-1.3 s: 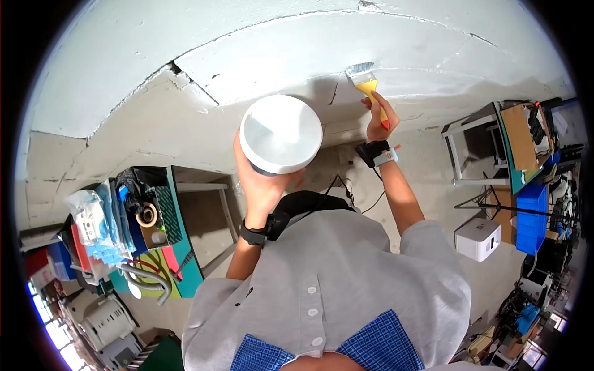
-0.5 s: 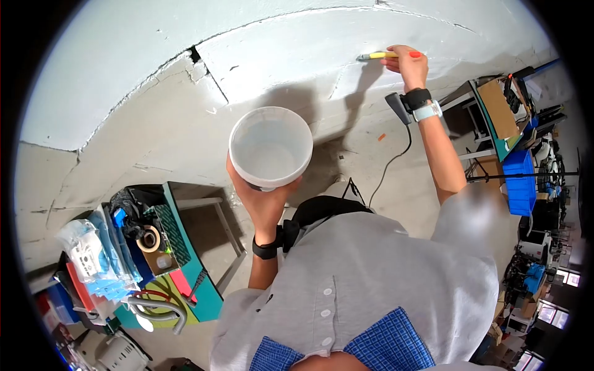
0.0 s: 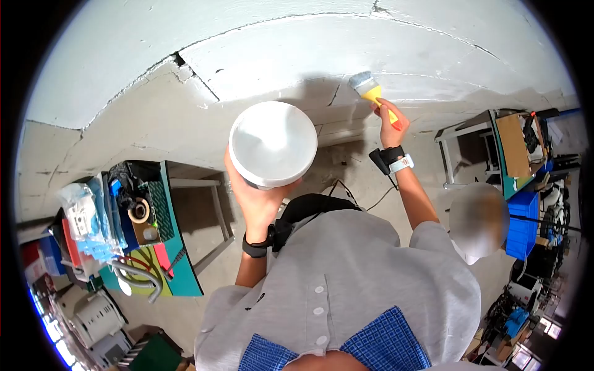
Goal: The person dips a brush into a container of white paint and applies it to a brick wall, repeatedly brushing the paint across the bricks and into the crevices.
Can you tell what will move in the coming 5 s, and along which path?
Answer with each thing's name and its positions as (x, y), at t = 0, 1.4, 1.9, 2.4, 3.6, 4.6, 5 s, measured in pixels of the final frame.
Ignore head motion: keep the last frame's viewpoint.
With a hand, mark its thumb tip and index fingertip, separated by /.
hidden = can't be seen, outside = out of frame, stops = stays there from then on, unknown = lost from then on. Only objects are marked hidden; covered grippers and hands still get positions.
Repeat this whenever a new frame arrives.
white paint tub with blue label: (273, 145) (301, 150) (294, 148) (289, 155) (311, 150) (331, 145) (334, 144)
yellow-handled paintbrush: (373, 95) (361, 119) (384, 78) (351, 104) (395, 84) (433, 79) (442, 76)
left hand: (300, 177)/(241, 134) (323, 182)/(272, 136) (316, 179)/(265, 134) (317, 184)/(259, 146) (335, 180)/(281, 135) (351, 176)/(303, 127) (351, 176)/(305, 125)
right hand: (383, 103)/(377, 99) (364, 114)/(362, 112) (394, 83)/(386, 80) (354, 97)/(351, 99) (402, 76)/(397, 78) (444, 75)/(437, 73) (450, 84)/(444, 79)

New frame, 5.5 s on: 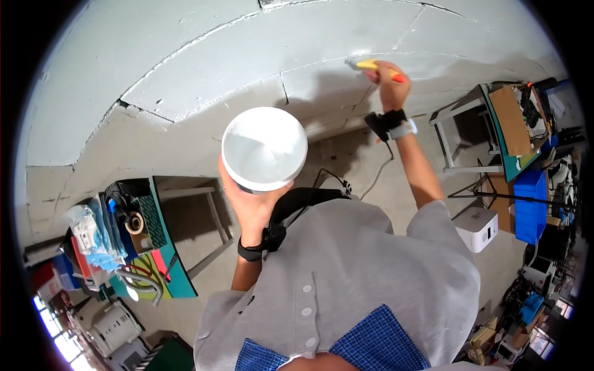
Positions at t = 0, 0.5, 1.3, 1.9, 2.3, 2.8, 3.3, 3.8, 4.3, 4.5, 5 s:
white paint tub with blue label: (265, 150) (307, 148) (347, 320) (357, 348) (369, 347) (373, 341) (380, 319) (372, 239) (379, 178) (374, 172) (316, 157)
yellow-handled paintbrush: (372, 67) (394, 106) (390, 327) (369, 355) (374, 347) (401, 343) (402, 320) (404, 229) (405, 169) (403, 165) (372, 103)
left hand: (291, 178)/(233, 141) (334, 171)/(277, 141) (370, 318)/(320, 325) (375, 342)/(338, 353) (383, 339)/(354, 356) (386, 333)/(354, 353) (391, 316)/(363, 326) (383, 246)/(359, 236) (388, 196)/(368, 166) (382, 191)/(361, 161) (327, 178)/(294, 146)
right hand: (382, 62)/(374, 60) (400, 104)/(395, 101) (407, 324)/(398, 325) (374, 354)/(372, 354) (377, 346)/(376, 347) (410, 340)/(405, 345) (412, 316)/(404, 323) (411, 226)/(407, 223) (410, 165)/(405, 162) (407, 162)/(403, 162) (385, 109)/(378, 100)

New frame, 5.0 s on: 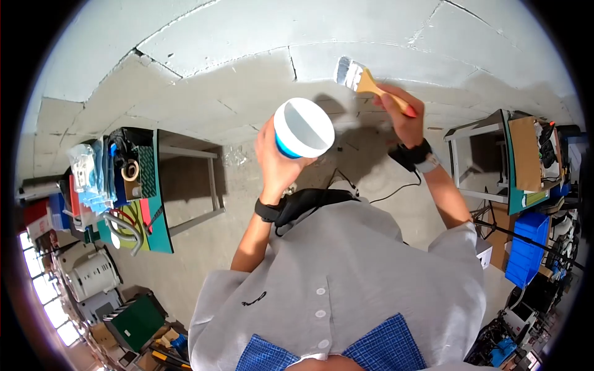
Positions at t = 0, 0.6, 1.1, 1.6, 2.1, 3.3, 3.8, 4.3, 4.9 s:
white paint tub with blue label: (303, 129) (302, 135) (284, 137) (266, 138) (302, 134) (286, 136) (266, 143) (304, 131) (287, 133)
yellow-handled paintbrush: (370, 85) (406, 73) (387, 69) (324, 76) (417, 85) (438, 79) (320, 74) (432, 83) (366, 76)
left hand: (311, 152)/(283, 113) (315, 159)/(281, 121) (300, 162)/(262, 125) (283, 162)/(241, 127) (317, 159)/(280, 121) (300, 160)/(261, 123) (285, 165)/(241, 132) (319, 157)/(280, 117) (304, 157)/(261, 120)
right hand: (383, 93)/(377, 83) (411, 82)/(410, 73) (379, 75)/(382, 68) (326, 87)/(322, 79) (414, 86)/(415, 79) (434, 85)/(435, 78) (327, 88)/(322, 82) (430, 90)/(432, 84) (358, 85)/(358, 80)

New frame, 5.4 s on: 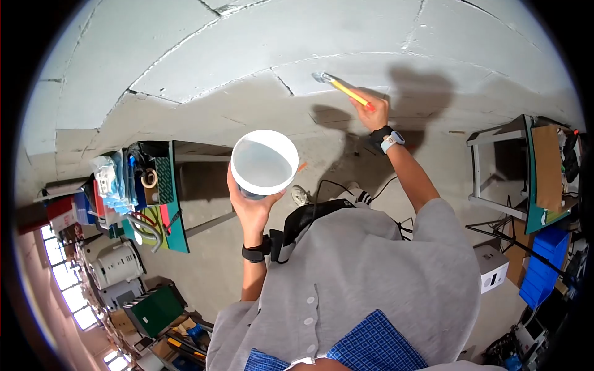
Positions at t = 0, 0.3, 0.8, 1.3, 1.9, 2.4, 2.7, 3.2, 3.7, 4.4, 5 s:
white paint tub with blue label: (265, 165) (289, 159) (286, 163) (258, 173) (262, 155) (252, 155) (247, 154) (262, 164) (275, 177) (279, 186) (256, 224)
yellow-handled paintbrush: (343, 89) (393, 90) (460, 96) (407, 78) (350, 88) (356, 86) (325, 81) (466, 100) (323, 93) (368, 93) (384, 88)
left hand: (284, 187)/(239, 155) (307, 184)/(265, 146) (303, 187)/(262, 150) (276, 196)/(234, 164) (273, 180)/(240, 143) (267, 180)/(231, 144) (262, 177)/(225, 145) (281, 187)/(236, 155) (298, 199)/(248, 170) (300, 206)/(254, 178) (278, 243)/(235, 219)
right hand: (351, 96)/(351, 86) (400, 97)/(402, 90) (462, 98)/(463, 93) (389, 72)/(395, 71) (353, 99)/(350, 96) (351, 92)/(349, 87) (329, 93)/(326, 90) (455, 96)/(456, 92) (327, 104)/(323, 99) (363, 102)/(363, 96) (388, 97)/(385, 92)

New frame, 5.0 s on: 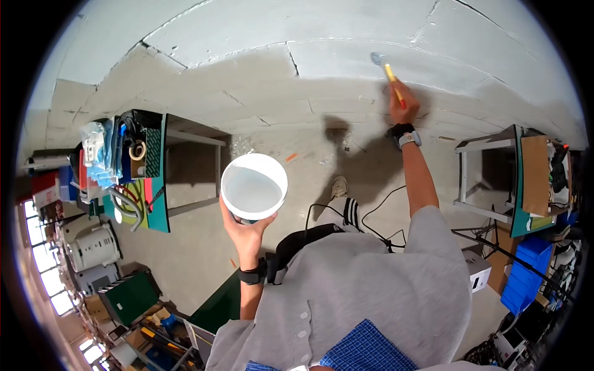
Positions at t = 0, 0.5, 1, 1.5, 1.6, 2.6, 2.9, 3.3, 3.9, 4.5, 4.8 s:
white paint tub with blue label: (253, 188) (240, 250) (250, 301) (307, 337) (327, 341) (299, 352) (258, 339) (223, 329) (186, 282) (154, 171) (153, 161)
yellow-handled paintbrush: (390, 75) (457, 187) (443, 251) (408, 308) (406, 332) outside (253, 355) (217, 343) (196, 270) (175, 80) (185, 43)
left hand: (275, 211)/(231, 182) (260, 270)/(219, 241) (270, 316)/(232, 293) (323, 340)/(279, 334) (339, 342)/(299, 342) (315, 348)/(269, 355) (278, 338)/(229, 337) (242, 330)/(200, 327) (210, 287)/(167, 279) (175, 184)/(135, 172) (173, 172)/(135, 165)
right hand: (392, 84)/(391, 80) (456, 187)/(458, 184) (445, 256)/(448, 249) (427, 319)/(423, 308) (429, 340)/(424, 332) outside (254, 355)/(251, 354) (215, 343)/(214, 340) (194, 277)/(192, 259) (188, 78)/(186, 72) (196, 40)/(199, 33)

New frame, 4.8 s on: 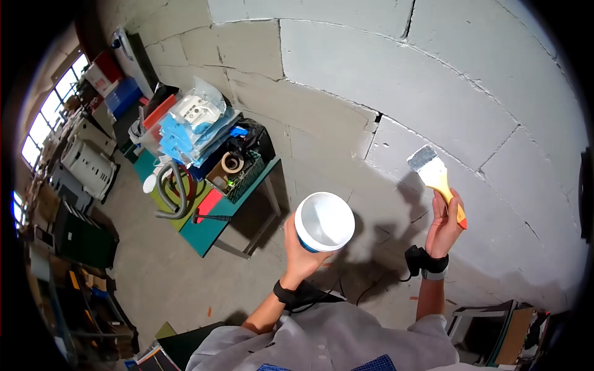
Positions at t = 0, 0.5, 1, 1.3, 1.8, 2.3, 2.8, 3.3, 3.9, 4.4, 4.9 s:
white paint tub with blue label: (324, 223) (298, 203) (264, 164) (260, 158) (252, 157) (249, 153) (259, 153) (266, 157) (262, 158) (258, 160) (254, 154)
yellow-handled paintbrush: (439, 183) (398, 141) (301, 73) (305, 79) (306, 89) (304, 85) (316, 89) (341, 98) (339, 95) (332, 94) (293, 88)
left hand: (333, 246)/(301, 207) (305, 226)/(281, 189) (263, 182)/(256, 153) (257, 178)/(253, 145) (249, 175)/(246, 146) (251, 172)/(242, 142) (260, 174)/(250, 141) (265, 179)/(259, 142) unknown
right hand: (456, 197)/(450, 186) (412, 152)/(411, 144) (306, 79)/(306, 73) (309, 84)/(308, 79) (309, 94)/(310, 90) (308, 89)/(308, 83) (322, 96)/(321, 90) (346, 106)/(347, 101) (344, 99)/(348, 95) (329, 112)/(322, 98) (297, 96)/(297, 91)

